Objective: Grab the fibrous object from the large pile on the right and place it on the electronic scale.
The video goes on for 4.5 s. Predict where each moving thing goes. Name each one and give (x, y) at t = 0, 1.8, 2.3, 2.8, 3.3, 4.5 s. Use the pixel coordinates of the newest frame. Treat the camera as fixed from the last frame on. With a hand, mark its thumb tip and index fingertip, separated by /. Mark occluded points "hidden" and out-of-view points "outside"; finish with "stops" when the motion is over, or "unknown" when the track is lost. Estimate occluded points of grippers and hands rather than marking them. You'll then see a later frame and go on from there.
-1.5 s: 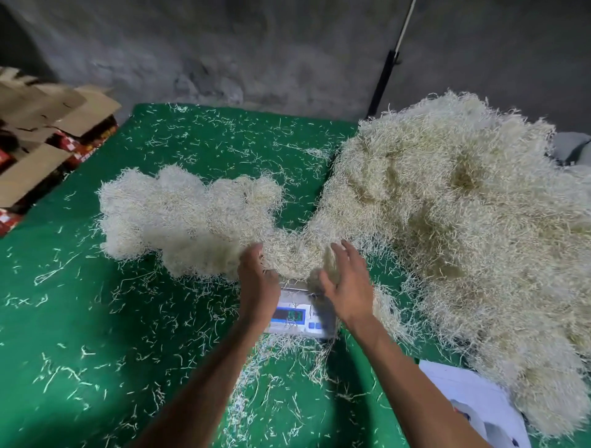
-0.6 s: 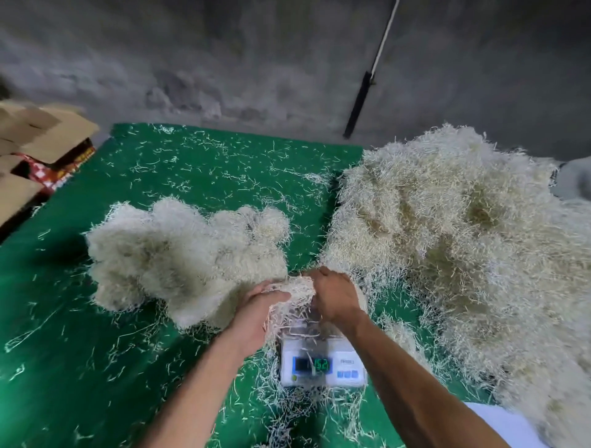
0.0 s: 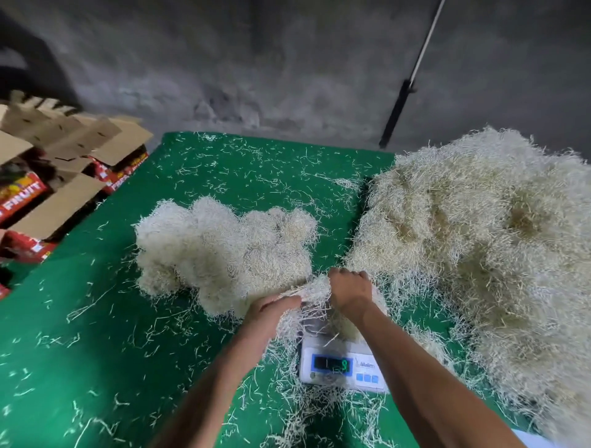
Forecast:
clump of pale shredded fibres: (314, 294) (291, 248) (322, 225) (368, 230) (391, 245) (341, 298)
left hand: (303, 294)/(287, 288) (268, 219)/(275, 221) (333, 214)/(289, 209) (373, 223)/(343, 221) (388, 264)/(381, 261) (305, 319)/(295, 314)
right hand: (342, 294)/(337, 274) (317, 278)/(312, 270) (343, 243)/(353, 212) (392, 240)/(384, 233) (400, 239)/(401, 227) (381, 294)/(390, 279)

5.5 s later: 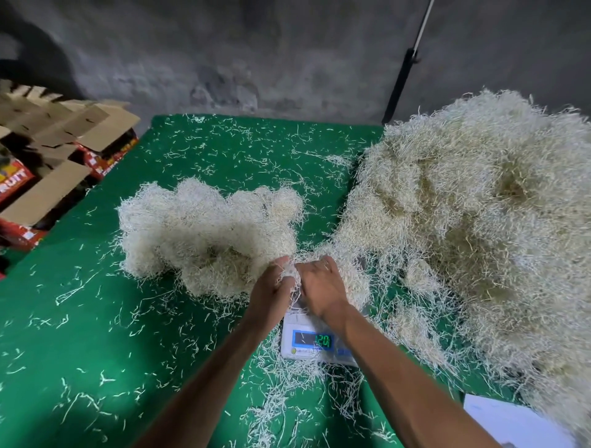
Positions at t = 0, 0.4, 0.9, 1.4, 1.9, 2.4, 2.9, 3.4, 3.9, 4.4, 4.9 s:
clump of pale shredded fibres: (309, 268) (308, 270) (297, 276) (304, 274) (298, 270) (307, 269) (312, 268) (313, 273) stops
left hand: (291, 275)/(291, 258) (287, 264)/(280, 284) (279, 293)/(269, 298) (289, 261)/(293, 272) (253, 253)/(253, 254) (304, 276)/(290, 293) (202, 256)/(217, 252) (214, 244)/(195, 241) (282, 226)/(286, 227) (344, 232)/(338, 235) (326, 287)/(323, 281)
right hand: (303, 298)/(299, 274) (314, 293)/(304, 258) (302, 286)/(299, 264) (324, 283)/(315, 255) (314, 280)/(312, 265) (321, 282)/(307, 269) (343, 279)/(341, 277) (298, 248)/(298, 228) (309, 216)/(307, 216) (435, 207)/(431, 204) (410, 288)/(403, 304)

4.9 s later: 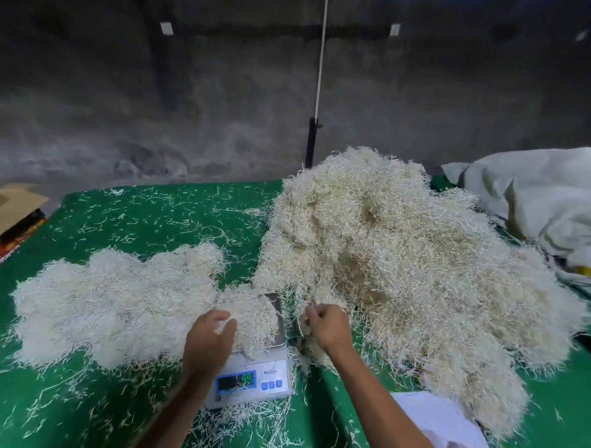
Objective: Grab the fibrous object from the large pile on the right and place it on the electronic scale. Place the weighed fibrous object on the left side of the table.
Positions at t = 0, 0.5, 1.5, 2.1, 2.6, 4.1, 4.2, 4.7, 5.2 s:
clump of pale shredded fibres: (248, 317) (248, 317) (247, 306) (207, 311) (134, 341) (62, 350) (55, 357) (55, 357) hidden
left hand: (234, 322)/(231, 318) (183, 380)/(182, 378) (227, 300)/(238, 299) (194, 307)/(207, 308) (116, 364)/(115, 347) (17, 342)/(68, 364) (53, 347)/(106, 361) (226, 318)/(251, 329) (304, 323)/(309, 329)
right hand: (309, 307)/(307, 323) (299, 352)/(292, 353) (230, 286)/(246, 279) (190, 313)/(179, 298) (48, 349)/(43, 325) (82, 346)/(84, 350) (116, 339)/(114, 345) (280, 315)/(282, 303) (315, 310)/(313, 289)

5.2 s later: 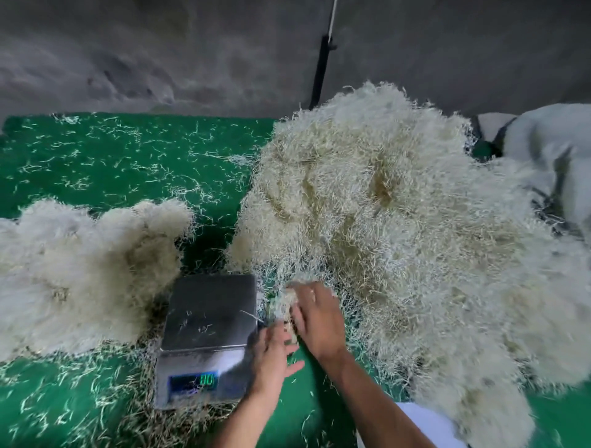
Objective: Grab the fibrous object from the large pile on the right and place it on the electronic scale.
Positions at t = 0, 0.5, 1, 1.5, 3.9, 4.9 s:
clump of pale shredded fibres: (288, 307) (292, 295) (289, 325) (313, 344) (194, 328) (204, 299)
left hand: (279, 324)/(287, 328) (299, 287)/(291, 297) (296, 318)/(287, 325) (298, 309)/(302, 317) (134, 299)/(169, 300) (170, 304)/(159, 287)
right hand: (297, 303)/(297, 277) (305, 269)/(302, 284) (266, 277)/(256, 263) (305, 322)/(311, 333) (235, 304)/(250, 339) (244, 304)/(259, 277)

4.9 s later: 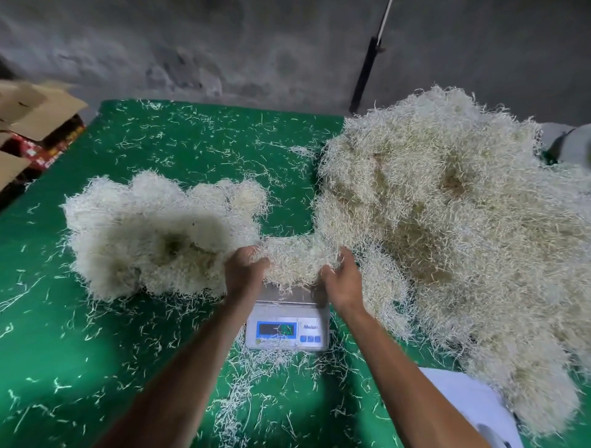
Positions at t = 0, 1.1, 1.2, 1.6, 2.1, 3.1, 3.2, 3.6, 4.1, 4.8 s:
clump of pale shredded fibres: (294, 260) (287, 267) (287, 267) (287, 267) (295, 261) (313, 259) (314, 255) (303, 255) (285, 270) (281, 267)
left hand: (268, 261)/(256, 248) (231, 380)/(242, 374) (231, 381)/(242, 378) (237, 378)/(243, 373) (296, 253)/(261, 232) (315, 241)/(307, 261) (319, 241)/(311, 259) (309, 244)/(296, 258) (279, 244)/(275, 255) (216, 371)/(241, 368)
right hand: (325, 269)/(337, 249) (312, 397)/(324, 370) (311, 397)/(323, 370) (308, 383)/(316, 376) (313, 270)/(331, 251) (333, 228)/(328, 236) (336, 223)/(335, 237) (347, 223)/(352, 225) (363, 246)/(378, 240) (300, 404)/(303, 381)

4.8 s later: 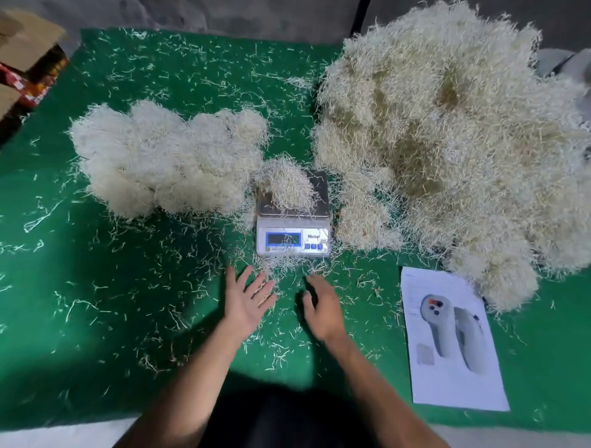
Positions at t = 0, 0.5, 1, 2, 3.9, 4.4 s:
clump of pale shredded fibres: (286, 184) (286, 184) (286, 184) (313, 186) (288, 183) (290, 186)
left hand: (234, 266)/(255, 269) (231, 284)/(259, 288) (252, 206)/(255, 208) (328, 165)/(305, 181) (294, 204)/(298, 207) (219, 234)/(249, 240)
right hand: (307, 293)/(308, 278) (306, 311)/(304, 292) (317, 222)/(314, 220) (333, 176)/(327, 174) (310, 196)/(315, 178) (337, 220)/(339, 211)

